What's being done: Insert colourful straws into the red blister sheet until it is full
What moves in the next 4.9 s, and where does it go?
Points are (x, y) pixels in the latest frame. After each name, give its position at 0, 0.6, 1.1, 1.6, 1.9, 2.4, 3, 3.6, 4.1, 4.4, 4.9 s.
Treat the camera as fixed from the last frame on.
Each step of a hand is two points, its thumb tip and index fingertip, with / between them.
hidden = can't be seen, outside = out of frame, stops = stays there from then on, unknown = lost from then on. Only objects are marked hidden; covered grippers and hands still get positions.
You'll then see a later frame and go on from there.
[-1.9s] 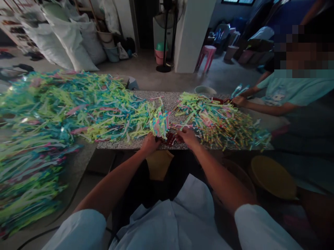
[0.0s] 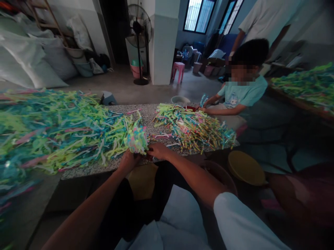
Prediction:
light blue straw: hidden hidden hidden hidden hidden (165, 134) (177, 128) (152, 144) (151, 142) hidden hidden
right hand: (147, 153)/(149, 153) (148, 154)/(148, 153) (164, 148)/(162, 146) (169, 148)/(168, 148) (172, 139)/(174, 137) (168, 138)/(171, 141) (172, 137)/(173, 140) (150, 151)/(152, 153) (150, 152)/(152, 152) stops

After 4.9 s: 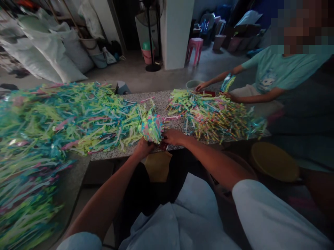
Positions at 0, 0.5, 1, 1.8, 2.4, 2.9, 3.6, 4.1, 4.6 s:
pink straw: (172, 118) (172, 118) (181, 108) (170, 128) (166, 125) hidden hidden hidden hidden
blue straw: (186, 126) (186, 126) (186, 126) (186, 126) (186, 126) (186, 126) (175, 122) (171, 129) (160, 131)
right hand: (163, 142)/(164, 140) (182, 117)/(182, 115) (179, 122)/(179, 123) (165, 138)/(163, 137) (166, 139)/(164, 138) (175, 132)/(174, 132) (176, 132)/(179, 137) (166, 138)/(167, 141) (167, 138)/(166, 137)

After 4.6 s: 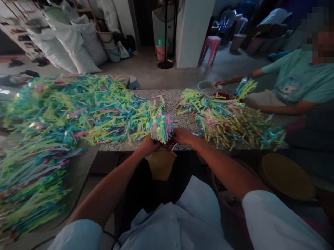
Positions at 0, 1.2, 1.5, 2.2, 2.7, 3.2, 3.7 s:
pale blue straw: hidden (189, 135) (191, 120) (172, 129) (172, 127) hidden hidden
shiny blue straw: hidden hidden hidden hidden hidden (188, 132) (169, 130)
right hand: (174, 137)/(173, 136) (197, 131)/(201, 136) (182, 134)/(185, 136) (172, 135)/(169, 131) (172, 135)/(171, 133) (173, 138)/(171, 138) (167, 145)/(168, 143)

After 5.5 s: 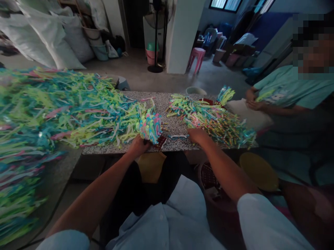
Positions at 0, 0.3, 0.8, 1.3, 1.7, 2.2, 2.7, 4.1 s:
light blue straw: (179, 137) (176, 126) (170, 129) (170, 129) (170, 129) (170, 129) (170, 129) (171, 125)
pink straw: hidden hidden hidden (192, 120) (185, 128) (170, 134) (160, 129) hidden
right hand: (192, 137)/(190, 136) (187, 133)/(188, 134) (185, 128)/(186, 130) (192, 125)/(194, 129) (177, 132)/(179, 136) (161, 145)/(158, 146) (161, 144)/(159, 143) (179, 137)/(180, 138)

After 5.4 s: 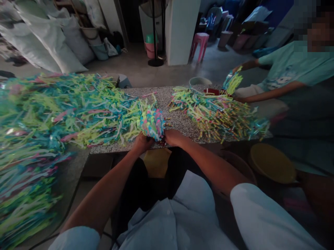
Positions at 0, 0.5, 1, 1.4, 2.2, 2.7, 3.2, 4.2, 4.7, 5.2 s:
lime green straw: hidden hidden hidden (205, 118) (175, 122) (170, 132) (173, 120) (164, 125) hidden hidden
right hand: (164, 137)/(163, 135) (164, 137)/(165, 136) (174, 131)/(174, 131) (212, 124)/(214, 124) (166, 134)/(165, 138) (166, 136)/(163, 136) (166, 133)/(166, 132) (166, 135)/(166, 135) (165, 136)/(165, 134) (196, 123)/(200, 124)

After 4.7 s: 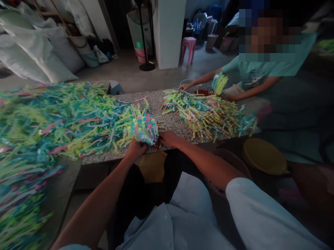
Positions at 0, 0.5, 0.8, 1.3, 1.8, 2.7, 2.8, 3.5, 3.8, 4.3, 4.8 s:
pink straw: hidden (187, 117) (184, 119) (174, 116) (162, 124) (158, 125) (158, 126) hidden hidden hidden hidden
pale yellow-green straw: hidden hidden hidden hidden hidden hidden hidden (175, 113) (175, 120) (172, 143) (157, 136)
right hand: (159, 140)/(159, 138) (188, 125)/(193, 125) (186, 120)/(186, 125) (169, 131)/(172, 134) (160, 136)/(160, 136) (161, 139)/(159, 138) (161, 139)/(160, 138) (179, 125)/(181, 129) (169, 137)/(171, 139) (159, 148)/(157, 148) (156, 148)/(157, 147)

